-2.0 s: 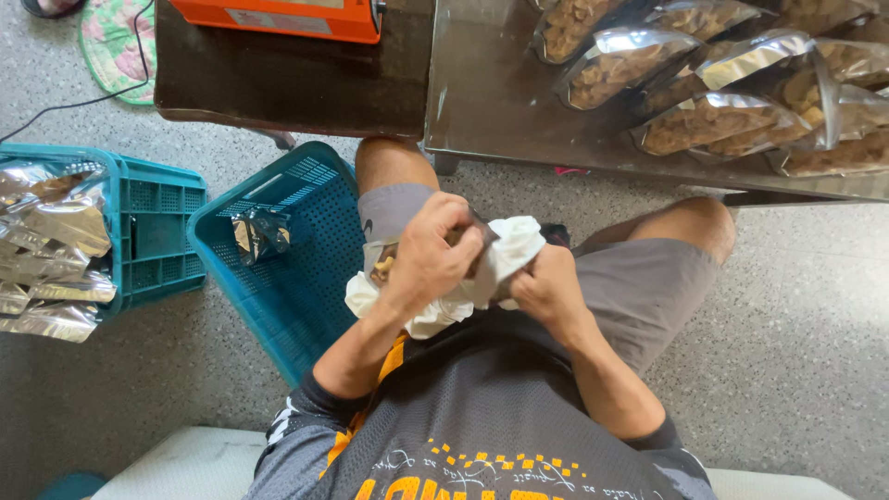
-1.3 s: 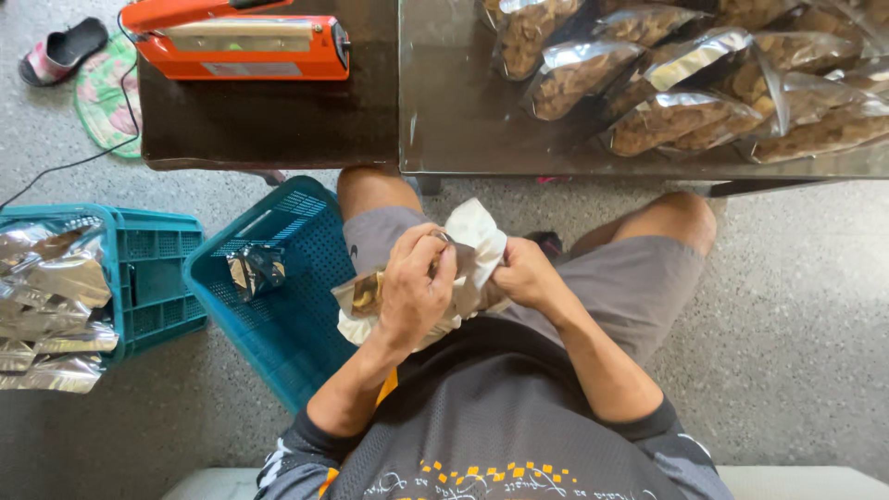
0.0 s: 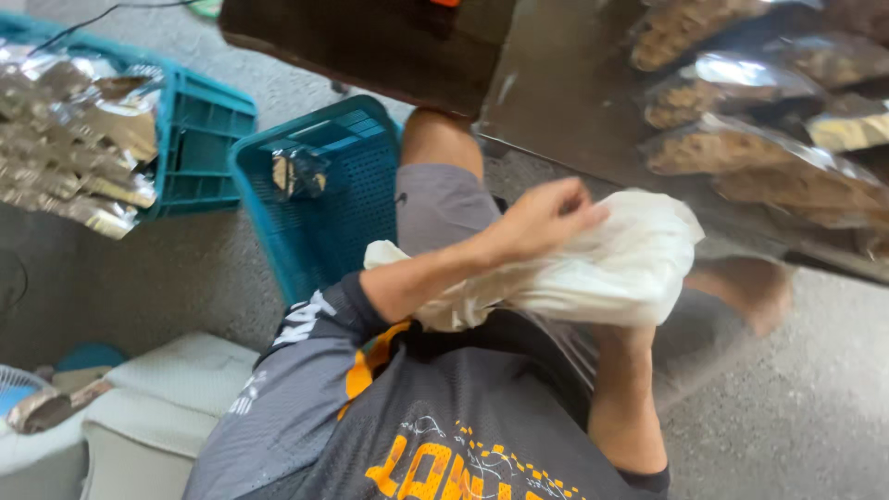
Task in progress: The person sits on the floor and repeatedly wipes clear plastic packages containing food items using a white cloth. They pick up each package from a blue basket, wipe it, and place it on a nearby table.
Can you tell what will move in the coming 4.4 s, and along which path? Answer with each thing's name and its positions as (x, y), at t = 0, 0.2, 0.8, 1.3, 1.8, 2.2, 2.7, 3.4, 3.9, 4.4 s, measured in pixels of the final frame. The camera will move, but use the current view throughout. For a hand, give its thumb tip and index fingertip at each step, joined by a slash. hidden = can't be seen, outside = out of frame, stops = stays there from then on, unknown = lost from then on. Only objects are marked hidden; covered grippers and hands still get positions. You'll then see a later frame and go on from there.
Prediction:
white cloth: (583, 271) (483, 250) (475, 254) (460, 213) (495, 233) (466, 275) (487, 250) (495, 271) (505, 272) (513, 266)
clear foil snack pouch: (308, 172) (308, 172) (296, 179) (397, 194) (471, 224) (450, 243) (472, 250) (486, 224) (473, 240) (452, 254)
left hand: (599, 222)/(579, 217) (507, 270)/(516, 256) (316, 174)/(305, 183) (393, 245)/(408, 223) (460, 280)/(475, 269) (407, 253)/(438, 163) (485, 252)/(496, 212) (490, 202)/(477, 209) (516, 242)/(500, 239) (517, 232)/(511, 230)
right hand: (570, 258)/(586, 226) (493, 250)/(490, 231) (486, 269)/(478, 209) (435, 261)/(435, 219) (465, 248)/(482, 210) (474, 299)/(474, 254) (505, 253)/(517, 233) (508, 271)/(510, 253) (522, 276)/(522, 253) (523, 258)/(529, 237)

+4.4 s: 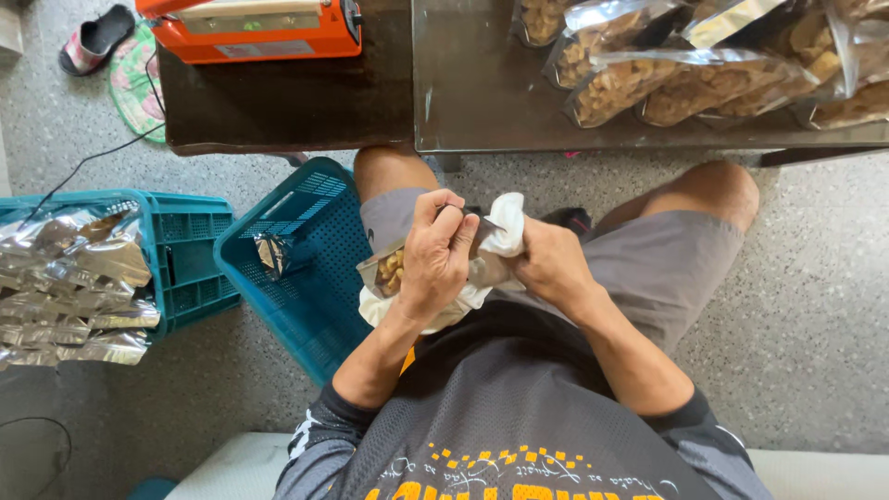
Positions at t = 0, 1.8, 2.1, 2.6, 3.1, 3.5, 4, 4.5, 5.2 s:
white cloth: (489, 250) (524, 200) (476, 207) (436, 244) (421, 218) (423, 216) (452, 218) (444, 240) (478, 229)
clear foil snack pouch: (272, 254) (272, 254) (272, 254) (258, 257) (364, 183) (384, 194) (405, 243) (396, 214) (406, 235)
right hand: (495, 240)/(493, 218) (515, 190)/(513, 162) (470, 196)/(463, 170) (430, 239)/(423, 203) (419, 271)/(400, 236) (424, 259)/(412, 219) (430, 265)/(427, 210) (438, 275)/(434, 209) (467, 239)/(469, 210)

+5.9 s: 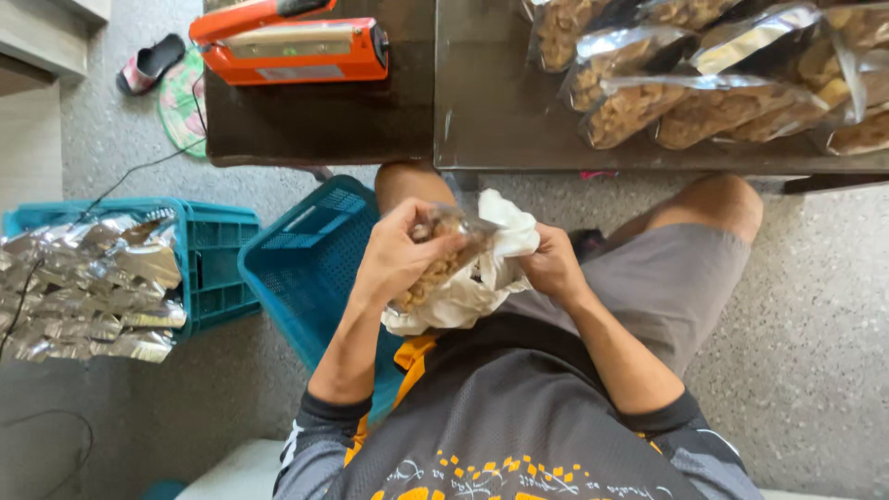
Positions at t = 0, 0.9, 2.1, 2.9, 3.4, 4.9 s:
white cloth: (483, 264) (492, 258) (489, 234) (482, 258) (490, 257) (495, 251)
clear foil snack pouch: (438, 257) (410, 254) (406, 247) (462, 183) (444, 39) outside
left hand: (464, 229)/(441, 210) (480, 223)/(465, 232) (476, 231)/(473, 229) (460, 257)/(440, 201) (470, 80)/(421, 39) (470, 278)/(457, 260)
right hand: (497, 232)/(490, 216) (506, 255)/(500, 237) (492, 243)/(488, 221) (494, 256)/(493, 243) (546, 218)/(534, 206) (648, 255)/(638, 213)

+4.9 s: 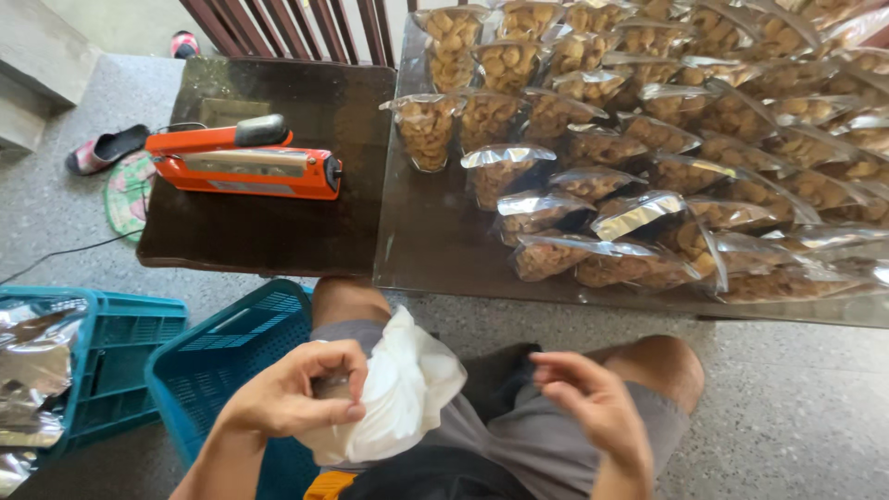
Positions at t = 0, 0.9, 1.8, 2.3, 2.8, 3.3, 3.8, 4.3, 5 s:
white cloth: (389, 393) (413, 420) (440, 391) (417, 346) (295, 40) (322, 99) stops
left hand: (365, 415)/(358, 393) (367, 441)/(360, 406) (411, 418)/(421, 377) (410, 357)/(394, 305) outside (293, 73)/(288, 85) (426, 327)/(424, 329) (420, 311)/(426, 337) (384, 295)/(391, 308)
right hand: (545, 393)/(541, 351) (434, 404)/(430, 412) (496, 324)/(466, 333) (439, 353)/(423, 338) (432, 369)/(414, 350) (449, 343)/(446, 348) (435, 339)/(426, 315) (433, 340)/(424, 322) (467, 304)/(456, 318)

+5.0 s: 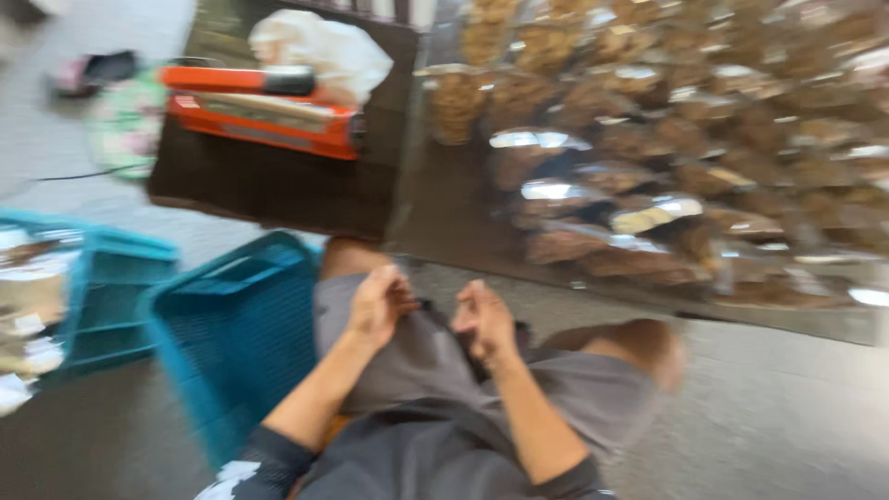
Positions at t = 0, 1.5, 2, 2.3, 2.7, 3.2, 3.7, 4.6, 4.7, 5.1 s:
white cloth: (322, 50) (322, 50) (322, 50) (322, 50) (322, 50) (322, 50) (322, 50) (266, 150) (246, 186) (307, 402)
blue perforated plastic basket: (236, 340) (236, 340) (245, 354) (232, 357) (207, 354) (186, 356) stops
left hand: (386, 264)/(392, 278) (167, 329)/(160, 326) (161, 399)/(121, 382) (158, 397)/(123, 377) (110, 374)/(100, 358) (181, 325)/(180, 318) (281, 269)/(269, 269) unknown
right hand: (468, 280)/(456, 293) (375, 318)/(368, 265) (296, 293)/(290, 267) (288, 291)/(280, 268) (321, 295)/(313, 273) (341, 283)/(333, 262) (380, 271)/(370, 293) (472, 282)/(469, 233) (455, 308)/(469, 223) (368, 298)/(361, 288)

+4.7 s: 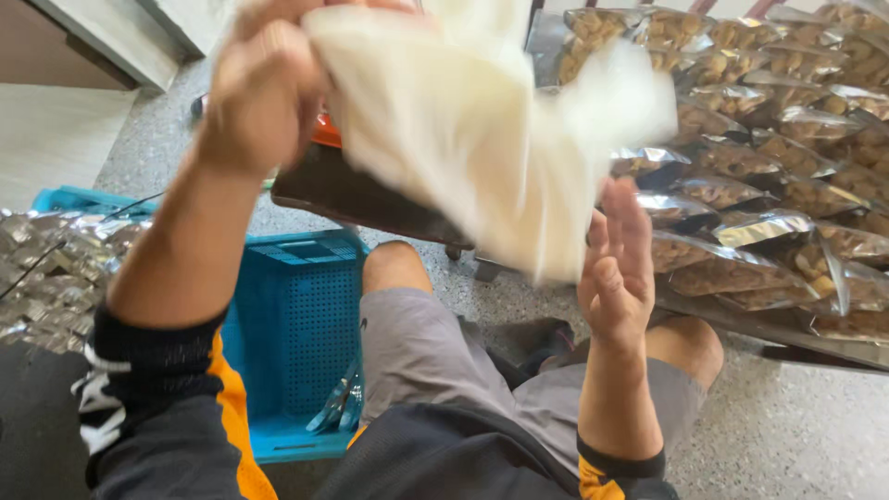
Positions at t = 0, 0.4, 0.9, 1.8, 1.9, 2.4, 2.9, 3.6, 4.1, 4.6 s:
white cloth: (472, 139) (408, 368) (374, 379) (375, 371) (376, 371) (363, 355) (357, 338) (368, 375) (376, 376) (389, 341)
clear foil snack pouch: (331, 407) (331, 407) (331, 407) (331, 407) (320, 375) (233, 364) (260, 352) (266, 343) (289, 312) (338, 343)
left hand: (315, 75)/(349, 42) (311, 406)/(308, 389) (404, 338)/(408, 323) (321, 364)/(309, 366) (325, 400)/(316, 395) (231, 378)/(238, 380) (266, 383)/(281, 370) (243, 358)/(267, 284) (242, 303)/(300, 280) (359, 349)/(338, 312)
right hand: (603, 267)/(619, 199) (492, 270)/(485, 261) (437, 310)/(435, 294) (394, 423)/(357, 367) (390, 420)/(352, 365) (365, 388)/(344, 348) (317, 356)/(304, 312) (368, 389)/(355, 344) (358, 380)/(356, 330) (380, 355)/(377, 323)

